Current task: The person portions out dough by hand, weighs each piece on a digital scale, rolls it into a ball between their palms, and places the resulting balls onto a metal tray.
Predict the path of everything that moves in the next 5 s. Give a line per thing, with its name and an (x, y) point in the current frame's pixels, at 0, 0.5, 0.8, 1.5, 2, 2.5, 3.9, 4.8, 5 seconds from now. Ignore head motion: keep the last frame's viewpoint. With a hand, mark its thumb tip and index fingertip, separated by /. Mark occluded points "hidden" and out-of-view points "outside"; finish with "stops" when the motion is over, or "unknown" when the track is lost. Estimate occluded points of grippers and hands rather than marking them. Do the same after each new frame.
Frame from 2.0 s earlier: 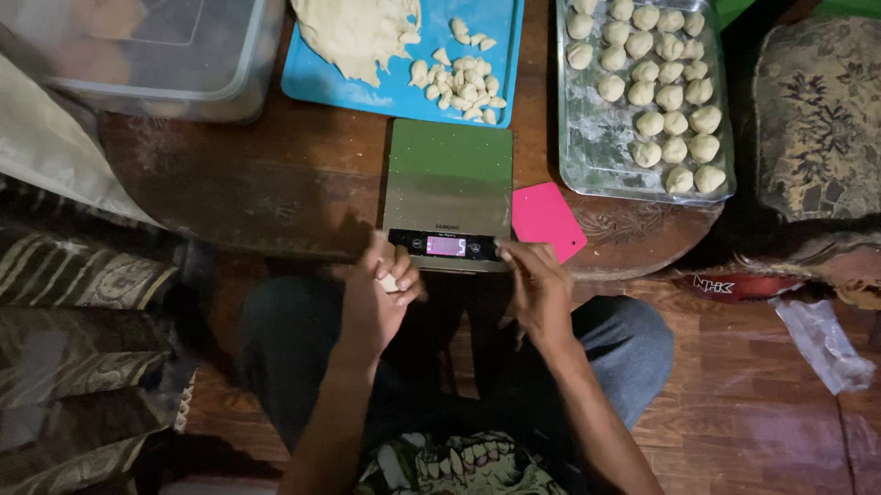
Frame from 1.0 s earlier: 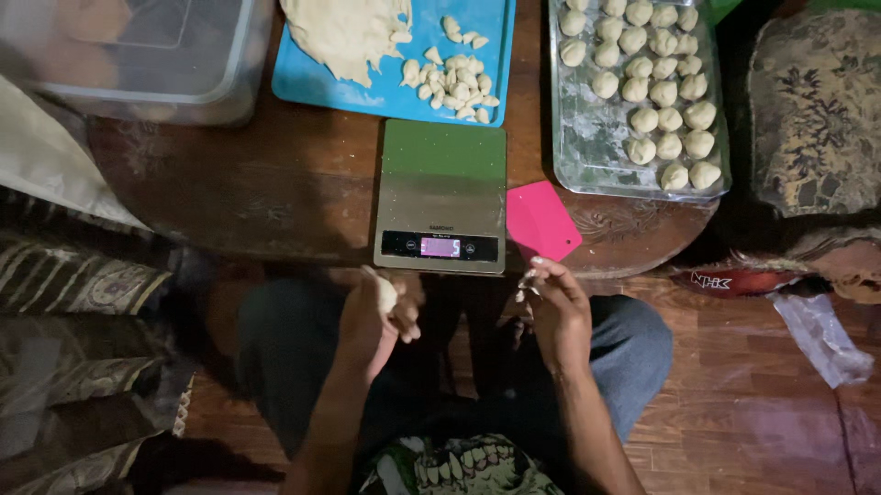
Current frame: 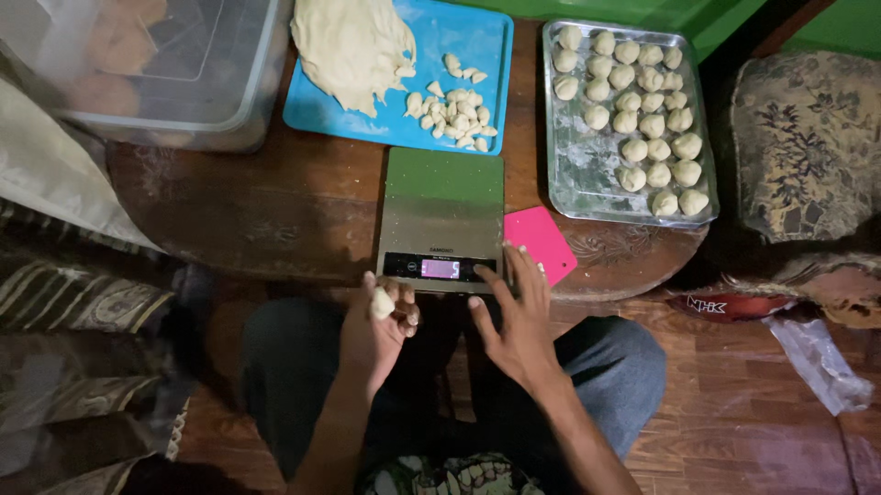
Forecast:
round dough ball: (383, 304) (394, 310) (391, 309) (386, 322) (461, 327) (452, 200) stops
left hand: (377, 281)/(400, 301) (394, 295)/(402, 305) (376, 290)/(397, 305) (373, 300)/(399, 321) (472, 365)/(467, 296) (402, 318)/(394, 283) (376, 306)/(396, 327) (444, 276)/(443, 262) (473, 222)/(454, 180)
right hand: (473, 308)/(476, 277) (471, 309)/(473, 277) (487, 305)/(482, 272) (507, 313)/(518, 294) (465, 315)/(440, 291) (458, 224)/(452, 194) (536, 311)/(540, 302) (584, 266)/(582, 261) (565, 243)/(579, 233)

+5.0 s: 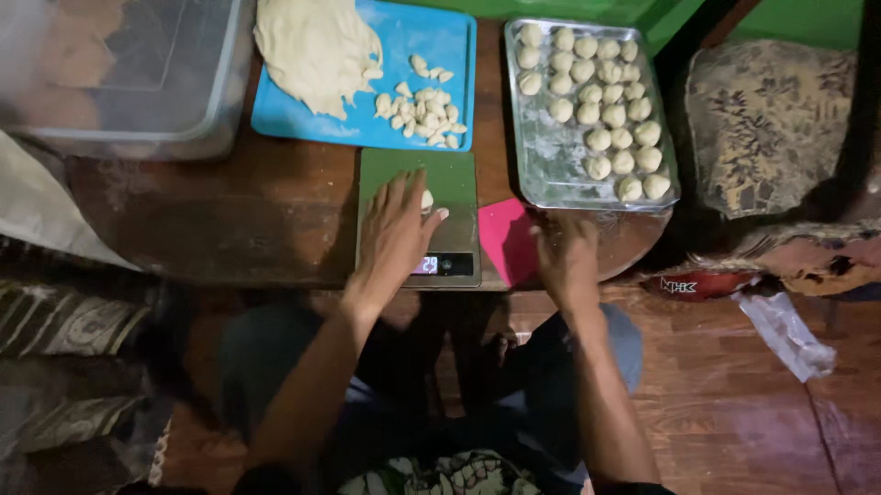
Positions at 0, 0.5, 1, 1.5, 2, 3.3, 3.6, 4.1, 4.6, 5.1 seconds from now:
round dough ball: (424, 201) (450, 267) (500, 264) (559, 254) (543, 90) (531, 106) stops
round dough ball: hidden hidden hidden hidden hidden hidden hidden (375, 67) (373, 49) (389, 172)
pink plastic dough scraper: (509, 241) (501, 253) (516, 257) stops
left hand: (445, 219)/(424, 179) (466, 277)/(464, 258) (493, 282)/(510, 251) (472, 316)/(486, 307) (451, 298)/(467, 294) (343, 71)/(349, 26) (344, 67)/(346, 28) (343, 66)/(343, 30) (408, 44)/(371, 8) (346, 153)/(400, 138)
right hand: (536, 235)/(549, 225) (489, 260)/(520, 241) (516, 255)/(495, 243) (548, 283)/(545, 243) (541, 116)/(529, 106) (345, 85)/(324, 41) (354, 77)/(336, 67) (377, 75)/(382, 70) (432, 55)/(409, 50) (444, 135)/(444, 140)

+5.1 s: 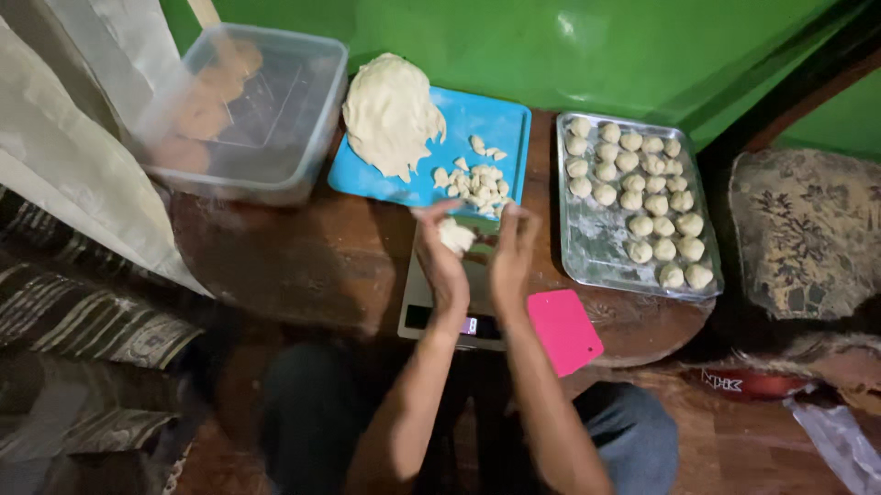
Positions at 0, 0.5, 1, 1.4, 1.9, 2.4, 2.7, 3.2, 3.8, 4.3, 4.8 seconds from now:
round dough ball: (456, 237) (486, 273) (484, 289) (482, 303) (482, 309) (541, 334) (526, 295) (572, 327) (570, 314) (566, 341) (454, 368)
left hand: (422, 217)/(468, 208) (495, 270)/(476, 215) (527, 307)/(506, 239) (474, 281)/(458, 215) (484, 276)/(467, 229) (427, 340)/(440, 330) (431, 351)/(440, 340) (502, 370)/(496, 343) (475, 362)/(465, 328) (433, 378)/(439, 360) (472, 372)/(472, 353)
right hand: (509, 210)/(505, 213) (510, 224)/(483, 207) (535, 255)/(485, 227) (527, 262)/(476, 241) (503, 290)/(459, 274) (575, 286)/(552, 332) (539, 294)/(520, 278) (616, 299)/(575, 319) (593, 306)/(563, 300) (586, 302)/(576, 342) (530, 356)/(486, 336)

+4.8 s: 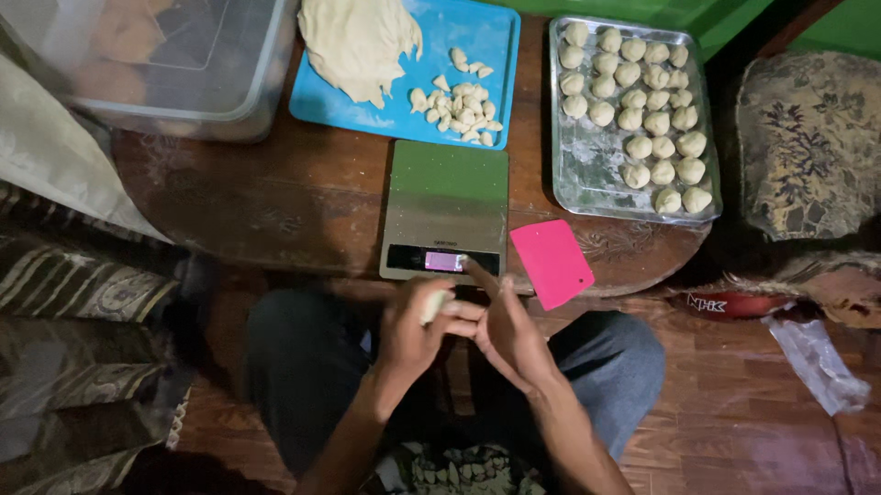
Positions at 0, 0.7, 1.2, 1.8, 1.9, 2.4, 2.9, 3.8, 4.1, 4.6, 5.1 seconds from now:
round dough ball: (435, 304) (468, 200) (458, 190) (465, 203) (465, 203) (465, 203) (465, 203) (459, 202) (462, 199) (467, 193) (458, 206)
pink plastic dough scraper: (551, 263) (551, 263) (551, 263) (551, 263) (551, 263) (551, 263) (581, 247) (486, 181) (461, 171) (554, 140) (601, 185)
left hand: (453, 308)/(452, 288) (404, 302)/(400, 274) (394, 303)/(396, 286) (406, 308)/(406, 296) (404, 307)/(407, 307) (420, 321)/(423, 319) (560, 289)/(572, 279) (466, 219)/(471, 196) (454, 240)/(458, 216) (482, 214)/(468, 199) (489, 102)/(481, 100)
right hand: (512, 288)/(467, 270) (470, 224)/(475, 199) (473, 199)/(469, 175) (513, 190)/(508, 175) (545, 206)/(540, 199) (587, 278)/(592, 266) (594, 288)/(605, 283) (509, 239)/(515, 202) (479, 227)/(482, 190) (568, 160)/(568, 145) (608, 207)/(612, 193)

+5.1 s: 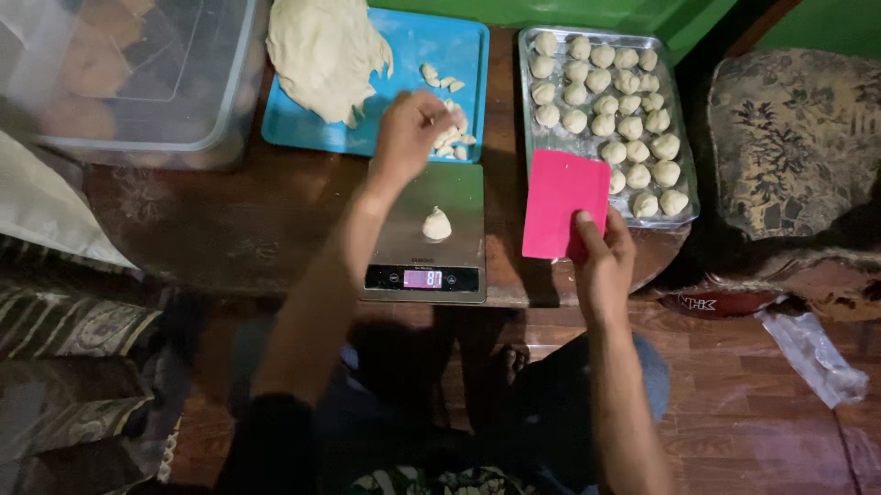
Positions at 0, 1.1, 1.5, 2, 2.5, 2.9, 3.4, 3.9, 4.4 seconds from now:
round dough ball: (436, 226) (436, 226) (436, 226) (436, 226) (438, 227) (436, 234) (452, 249) (474, 269) (489, 294)
pink plastic dough scraper: (566, 205) (544, 261) (545, 261) (544, 265) (530, 266) (506, 272) stops
left hand: (458, 122)/(450, 121) (361, 246)/(363, 239) (370, 249)/(373, 241) (378, 250)/(383, 243) (449, 241)/(431, 208) (442, 253)/(442, 222) (447, 250)/(456, 244) (481, 277)/(474, 199) (437, 264)/(432, 221)
right hand: (582, 221)/(585, 206) (577, 279)/(570, 256) (580, 277)/(572, 254) (574, 283)/(565, 259) (558, 278)/(558, 258) (530, 271)/(524, 255) (461, 218)/(434, 209) (512, 231)/(474, 212) (489, 317)/(487, 284)

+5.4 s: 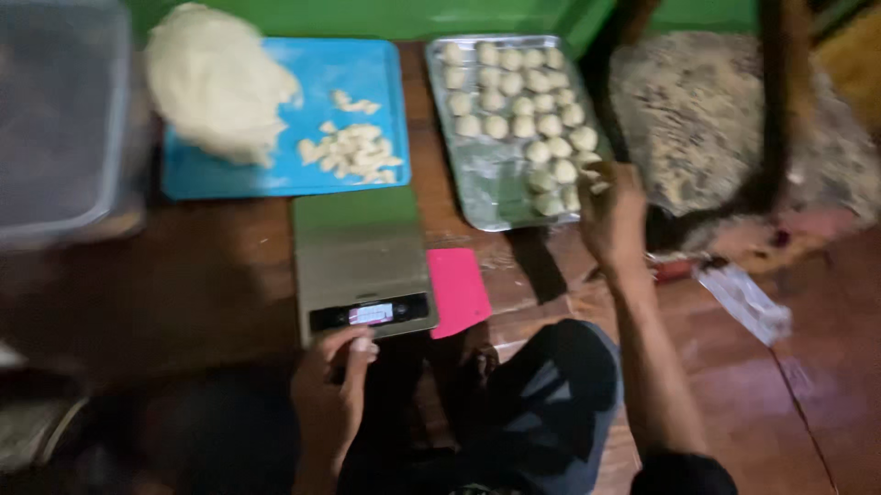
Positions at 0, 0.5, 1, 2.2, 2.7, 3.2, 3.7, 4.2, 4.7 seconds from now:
round dough ball: hidden hidden hidden (282, 150) (360, 247) (350, 306) (379, 320) (409, 334) hidden
left hand: (362, 349)/(367, 338) (308, 214)/(322, 208) (251, 82)/(241, 40) (282, 119)/(315, 148) (281, 245)/(298, 215) (320, 292)/(280, 226) (406, 356)/(391, 255) (442, 375)/(403, 275) (381, 323)/(338, 258)
right hand: (587, 186)/(592, 176) (354, 200)/(331, 169) (262, 114)/(239, 45) (340, 135)/(295, 154) (355, 191)/(334, 181) (415, 229)/(368, 200) (410, 252)/(368, 217) (438, 243)/(396, 204) (417, 297)/(369, 265)

